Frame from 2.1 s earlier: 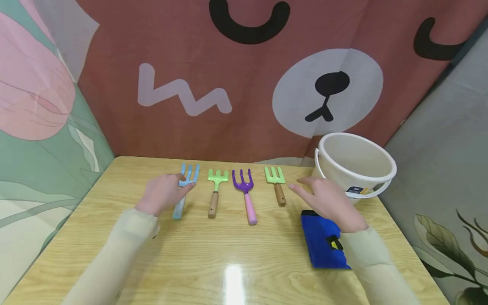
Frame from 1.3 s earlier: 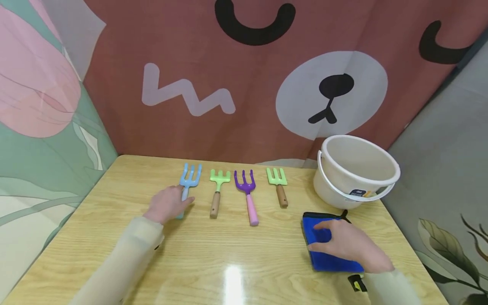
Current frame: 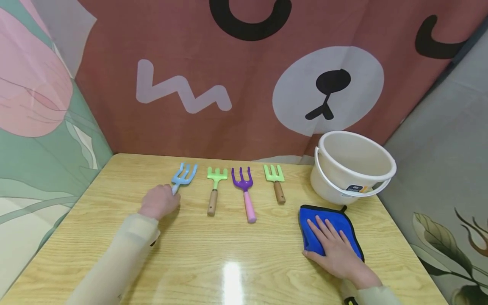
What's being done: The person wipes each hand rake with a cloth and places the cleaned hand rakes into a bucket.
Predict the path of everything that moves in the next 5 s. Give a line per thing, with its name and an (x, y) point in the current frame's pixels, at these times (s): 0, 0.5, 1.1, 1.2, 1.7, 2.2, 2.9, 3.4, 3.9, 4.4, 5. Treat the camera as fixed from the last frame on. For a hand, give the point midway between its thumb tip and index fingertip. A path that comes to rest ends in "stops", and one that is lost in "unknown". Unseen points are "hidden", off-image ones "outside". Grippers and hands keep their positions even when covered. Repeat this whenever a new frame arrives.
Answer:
light blue hand rake: (176, 187) (172, 182) (177, 173) (180, 172) (187, 171) (199, 173) (219, 179) (231, 182) (235, 182) stops
blue cloth with black trim: (329, 233) (329, 226) (320, 223) (321, 224) (319, 207) (307, 194) (293, 164) (270, 148) (255, 163) (254, 166) (248, 168)
left hand: (173, 199) (168, 192) (171, 185) (173, 185) (183, 182) (194, 183) (213, 189) (226, 191) (230, 191) stops
right hand: (307, 236) (316, 228) (323, 217) (325, 214) (335, 192) (324, 178) (307, 149) (282, 142) (247, 167) (244, 178) (247, 176)

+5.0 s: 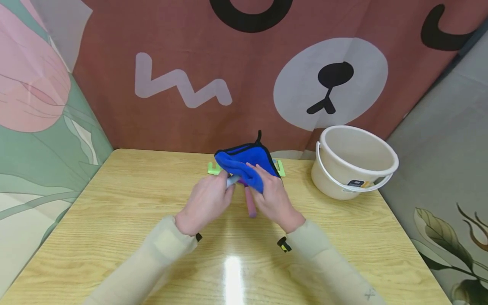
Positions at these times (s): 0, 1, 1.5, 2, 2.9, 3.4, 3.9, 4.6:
blue cloth with black trim: (248, 164) (254, 160) (255, 160) (252, 162) (253, 161) (258, 156) (262, 157) (294, 151)
right hand: (248, 172) (249, 167) (250, 167) (251, 169) (246, 169) (252, 164) (271, 156) (304, 142)

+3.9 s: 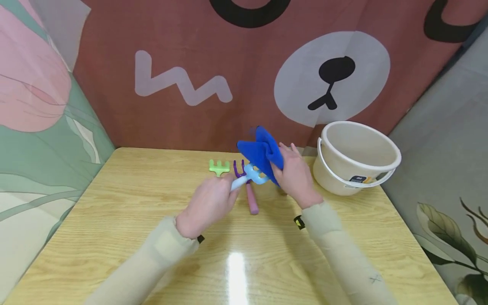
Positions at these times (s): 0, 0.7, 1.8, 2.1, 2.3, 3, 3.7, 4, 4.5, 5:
light blue hand rake: (242, 180) (242, 173) (246, 167) (246, 166) (245, 165) (245, 165) (245, 169) (245, 170) (246, 168) (245, 159)
blue cloth with black trim: (263, 154) (296, 148) (266, 161) (255, 168) (247, 176) (252, 171) (263, 161) (267, 158) (262, 160) (257, 167)
left hand: (237, 189) (236, 185) (243, 180) (243, 177) (243, 176) (242, 177) (242, 182) (242, 184) (245, 184) (244, 172)
right hand: (272, 153) (305, 139) (288, 145) (275, 150) (264, 154) (269, 151) (284, 143) (288, 141) (273, 150) (270, 158)

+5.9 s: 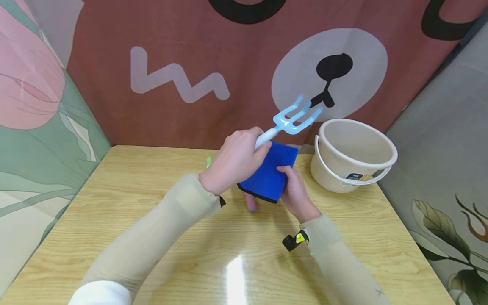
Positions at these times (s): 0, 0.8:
light blue hand rake: (271, 133) (309, 107)
left hand: (269, 143) (302, 113)

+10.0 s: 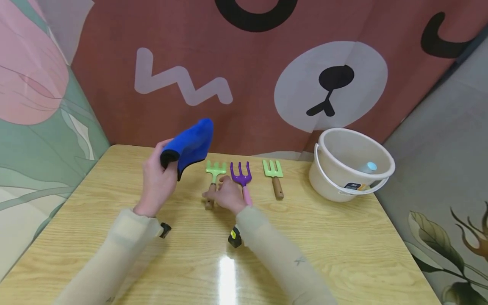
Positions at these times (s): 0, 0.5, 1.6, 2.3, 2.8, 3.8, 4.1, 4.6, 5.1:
blue cloth with black trim: (188, 147) (192, 147) (189, 145) (197, 143) (212, 155) (221, 157) (222, 154) (221, 148) (220, 148)
green hand rake with light wooden handle: (213, 184) (216, 182) (223, 170) (225, 168) (230, 168) (251, 169) hidden hidden (253, 181)
left hand: (177, 147) (180, 149) (178, 147) (191, 148) (220, 169) (228, 168) (226, 165) (224, 158) (227, 160)
right hand: (214, 186) (219, 186) (221, 178) (222, 175) (231, 171) (231, 172) (229, 172) (232, 179) (230, 176)

